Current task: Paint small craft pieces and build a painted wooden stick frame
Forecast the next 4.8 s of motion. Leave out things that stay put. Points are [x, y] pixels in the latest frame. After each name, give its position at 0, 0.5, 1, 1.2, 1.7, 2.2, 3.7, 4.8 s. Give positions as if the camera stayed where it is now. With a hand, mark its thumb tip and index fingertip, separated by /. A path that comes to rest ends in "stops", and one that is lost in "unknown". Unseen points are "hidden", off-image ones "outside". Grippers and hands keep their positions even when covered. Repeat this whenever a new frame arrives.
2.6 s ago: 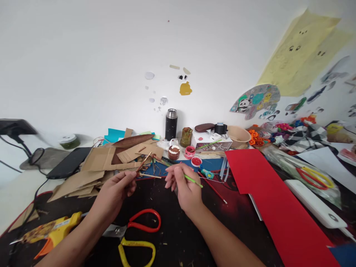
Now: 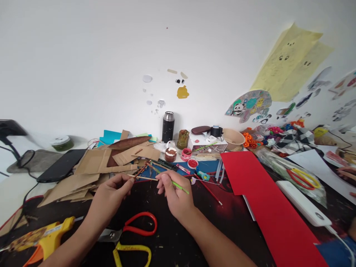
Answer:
green paintbrush: [176, 185] [178, 181] [184, 175] [179, 183] [180, 179] [185, 184] [188, 173] [177, 184]
left hand: [138, 177]/[132, 186] [136, 178]/[132, 185] [136, 177]/[131, 185] [136, 177]/[129, 186] [137, 177]/[129, 186] [130, 176]/[124, 181] [137, 176]/[129, 185] unknown
right hand: [165, 172]/[156, 179] [169, 169]/[160, 176] [173, 165]/[164, 173] [169, 169]/[159, 176] [171, 167]/[161, 174] [171, 172]/[160, 177] [179, 161]/[168, 168] [166, 173]/[156, 181]

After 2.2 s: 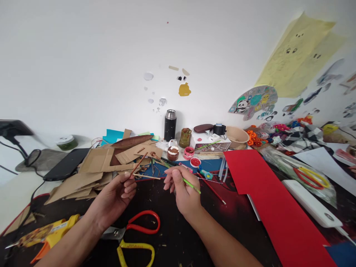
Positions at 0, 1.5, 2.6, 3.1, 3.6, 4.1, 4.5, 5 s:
green paintbrush: [188, 183] [190, 172] [179, 183] [184, 179] stops
short brown-painted wooden stick: [139, 165] [143, 166] hidden [142, 167] [145, 168] [144, 170] [143, 167] [141, 168]
left hand: [133, 175]/[126, 179] [139, 174]/[132, 183] unknown
right hand: [173, 171]/[162, 176] [181, 160]/[171, 167] [168, 172]/[158, 179] [172, 168]/[162, 176] [174, 166]/[164, 173] [171, 168]/[161, 176] [175, 165]/[165, 172] [173, 167]/[163, 174]

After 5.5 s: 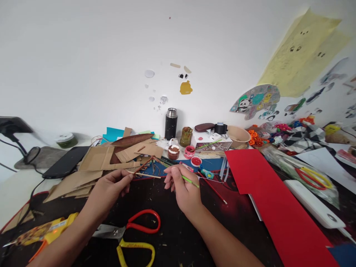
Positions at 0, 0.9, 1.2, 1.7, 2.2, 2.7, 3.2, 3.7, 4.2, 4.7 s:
green paintbrush: [186, 179] [187, 173] [185, 172] [184, 170] [182, 170] [185, 170] [185, 169] [175, 178] stops
short brown-painted wooden stick: [142, 165] [142, 164] [146, 165] [156, 171] [156, 175] [156, 174] [157, 174] [148, 188] [146, 195] [152, 191]
left hand: [136, 173]/[130, 184] [137, 171]/[129, 183] [140, 173]/[133, 184] [146, 179]/[140, 189] [150, 183]/[142, 192] [149, 181]/[140, 193] [149, 181]/[141, 193] [151, 181]/[146, 185] [156, 184]/[153, 186] [159, 181]/[156, 182]
right hand: [173, 166]/[163, 173] [177, 161]/[168, 168] [170, 163]/[167, 168] [171, 163]/[168, 166] [168, 165]/[167, 167] [169, 164]/[169, 167] [169, 164]/[169, 167] [158, 174]/[159, 178] [155, 179]/[155, 183] [156, 178]/[156, 182]

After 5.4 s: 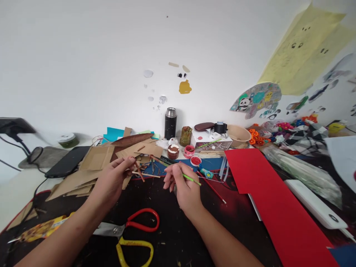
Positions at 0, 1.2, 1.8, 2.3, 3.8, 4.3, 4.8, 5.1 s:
green paintbrush: [188, 177] [174, 189] [173, 191] [181, 183] [195, 168] [193, 169] [191, 169] [189, 170]
short brown-painted wooden stick: [139, 171] [131, 167] [131, 167] [132, 161] hidden hidden hidden [134, 151]
left hand: [138, 158]/[135, 164] [127, 155]/[124, 160] [126, 155]/[123, 161] [135, 148]/[131, 153] unknown
right hand: [174, 165]/[165, 173] [159, 181]/[151, 192] [158, 183]/[150, 194] [166, 172]/[157, 184] [185, 155]/[175, 167] [183, 156]/[173, 168] [181, 158]/[172, 168] [180, 158]/[171, 169]

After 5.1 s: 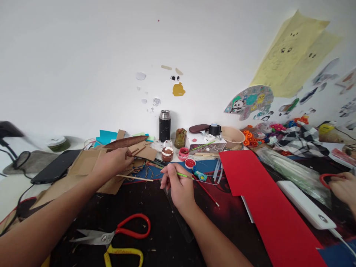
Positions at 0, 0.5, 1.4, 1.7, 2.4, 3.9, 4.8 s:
green paintbrush: [180, 174] [179, 175] [179, 178] [171, 186] [178, 177] stops
short brown-painted wooden stick: [127, 154] [128, 157] [129, 162] [133, 169] [132, 171] [126, 172] [125, 172]
left hand: [132, 158]/[130, 163] [133, 156]/[131, 160] [125, 168]/[122, 172] [125, 176]/[122, 178] [124, 178]/[121, 180] [121, 176]/[118, 179] [120, 175]/[117, 179]
right hand: [170, 162]/[162, 173] [169, 163]/[161, 174] [168, 165]/[159, 175] [158, 174]/[150, 184] [166, 167]/[158, 176] stops

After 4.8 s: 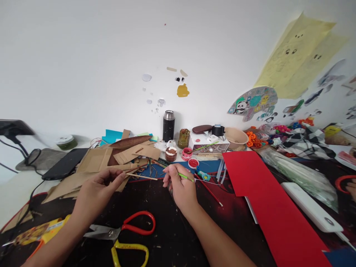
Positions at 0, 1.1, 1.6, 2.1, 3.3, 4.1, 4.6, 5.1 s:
green paintbrush: [182, 176] [183, 177] [174, 179] [176, 179] [178, 177] [181, 175] [187, 169] [189, 169]
short brown-painted wooden stick: [131, 170] [131, 170] [138, 181] [134, 162] hidden hidden hidden hidden
left hand: [127, 172]/[124, 176] [126, 171]/[121, 174] [131, 173]/[127, 171] [135, 156]/[132, 158] [151, 146]/[148, 144] [142, 147]/[142, 147] unknown
right hand: [170, 164]/[163, 174] [170, 165]/[162, 174] [160, 173]/[158, 179] [162, 172]/[159, 178] [165, 169]/[161, 176] [168, 166]/[163, 173] [176, 159]/[171, 166] [177, 159]/[171, 166]

